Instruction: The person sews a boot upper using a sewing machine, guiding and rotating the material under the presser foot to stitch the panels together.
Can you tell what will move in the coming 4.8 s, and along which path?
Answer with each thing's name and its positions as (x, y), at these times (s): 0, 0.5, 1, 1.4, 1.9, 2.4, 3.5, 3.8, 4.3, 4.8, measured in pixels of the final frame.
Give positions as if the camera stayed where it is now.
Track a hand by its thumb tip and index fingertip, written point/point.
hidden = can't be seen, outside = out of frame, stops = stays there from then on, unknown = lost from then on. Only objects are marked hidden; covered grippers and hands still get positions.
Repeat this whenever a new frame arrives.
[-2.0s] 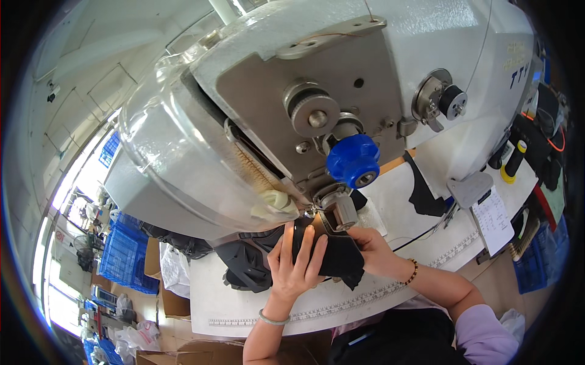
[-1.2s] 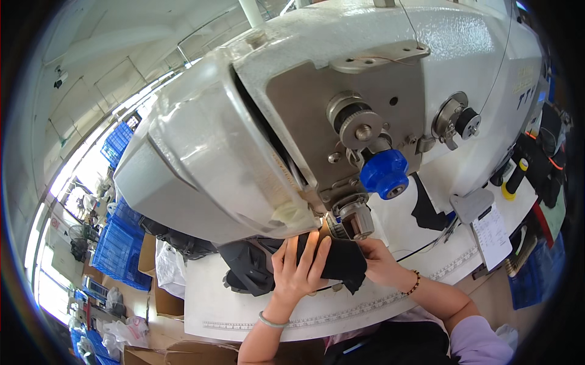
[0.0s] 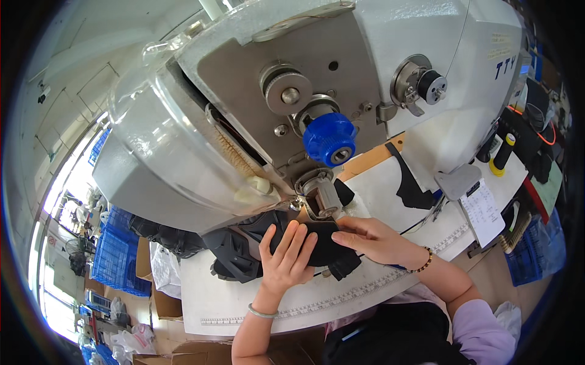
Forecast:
black and brown boot upper: (274, 243) (273, 241) (274, 238) (271, 221) (263, 222) (275, 224) (268, 215) (264, 216) (274, 229) (274, 229)
left hand: (305, 256)/(314, 234) (302, 258)/(312, 233) (295, 260)/(306, 237) (296, 257)/(306, 234) (299, 258)/(308, 235) (311, 250)/(319, 218) (318, 242)/(325, 224) (319, 246)/(326, 228) (354, 284)/(359, 273) (356, 285)/(362, 273)
right hand: (335, 240)/(328, 234) (335, 236)/(328, 236) (326, 238)/(315, 230) (335, 247)/(312, 224) (332, 248)/(315, 221) (355, 243)/(340, 215) (353, 234)/(350, 216) (381, 191)/(373, 187) (349, 160)/(341, 153) (298, 176)/(290, 174)

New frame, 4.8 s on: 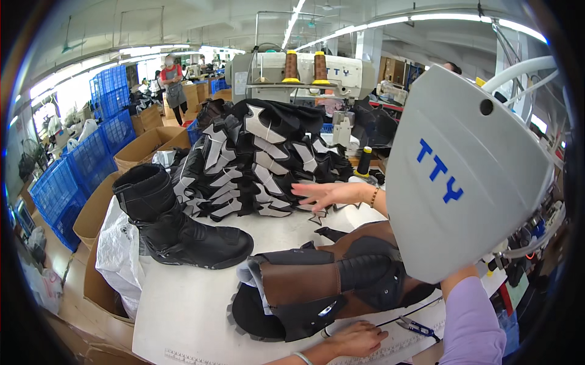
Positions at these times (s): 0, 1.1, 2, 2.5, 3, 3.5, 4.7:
black and brown boot upper: (334, 281) (334, 281) (334, 281) (334, 281) (323, 280) (346, 233) (319, 247)
left hand: (375, 345)/(382, 336) (377, 340)/(380, 332) (375, 336)/(377, 330) (375, 336)/(377, 327) (249, 309)/(240, 301) (291, 198)/(289, 192) (257, 226)/(258, 211)
right hand: (346, 231)/(336, 225) (339, 186)/(324, 182) (379, 218)/(369, 210) (381, 226)/(371, 222) (372, 223)/(359, 222) (420, 235)/(406, 234) (378, 227)/(376, 222)

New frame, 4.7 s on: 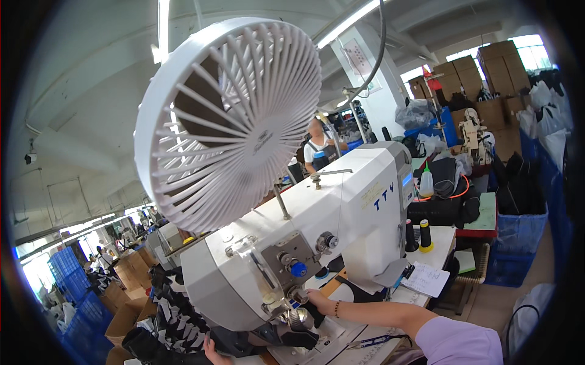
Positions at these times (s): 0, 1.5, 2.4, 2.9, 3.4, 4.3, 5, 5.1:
black and brown boot upper: (261, 336) (265, 345) (280, 345) (275, 345) (271, 346) stops
left hand: (213, 341)/(211, 333) (299, 364)/(287, 357) (302, 349)/(294, 337) (295, 354)/(294, 336) (295, 351)/(297, 336) (299, 350)/(297, 334) (300, 343)/(299, 334) (302, 343)/(298, 333)
right hand: (300, 300)/(298, 297) (325, 333)/(317, 327) (314, 341)/(309, 344) (311, 339)/(308, 344) (312, 338)/(311, 343) (312, 334)/(313, 341) (310, 330)/(319, 338) (310, 331)/(320, 338)

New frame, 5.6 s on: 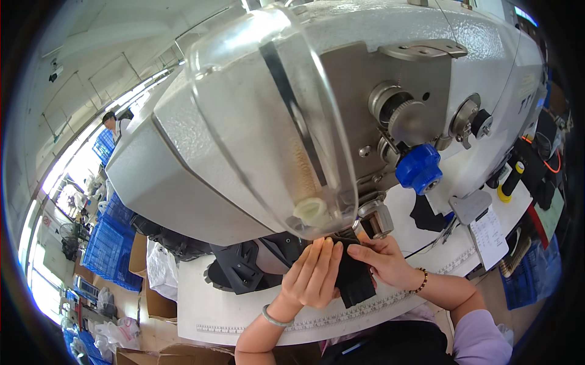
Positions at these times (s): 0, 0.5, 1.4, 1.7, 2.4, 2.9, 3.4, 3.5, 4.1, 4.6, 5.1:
black and brown boot upper: (285, 258) (296, 259) (301, 256) (288, 258) (290, 257) (295, 253) (298, 254) (295, 253) (291, 251) stops
left hand: (333, 273)/(334, 244) (340, 275)/(339, 252) (325, 271)/(336, 245) (327, 271)/(336, 247) (333, 263)/(339, 244) (326, 267)/(335, 245) (319, 271)/(337, 246) (321, 270)/(339, 245) (325, 255)/(332, 243) (319, 260)/(333, 241) (317, 259)/(338, 246)
right hand: (353, 247)/(355, 258) (348, 248)/(356, 256) (353, 252)/(362, 255) (353, 251)/(357, 254) (359, 250)/(356, 251) (354, 253)/(352, 251) (354, 275)/(341, 269) (355, 259)/(344, 266) (354, 270)/(347, 261) (344, 266)/(335, 257) (340, 270)/(336, 269)

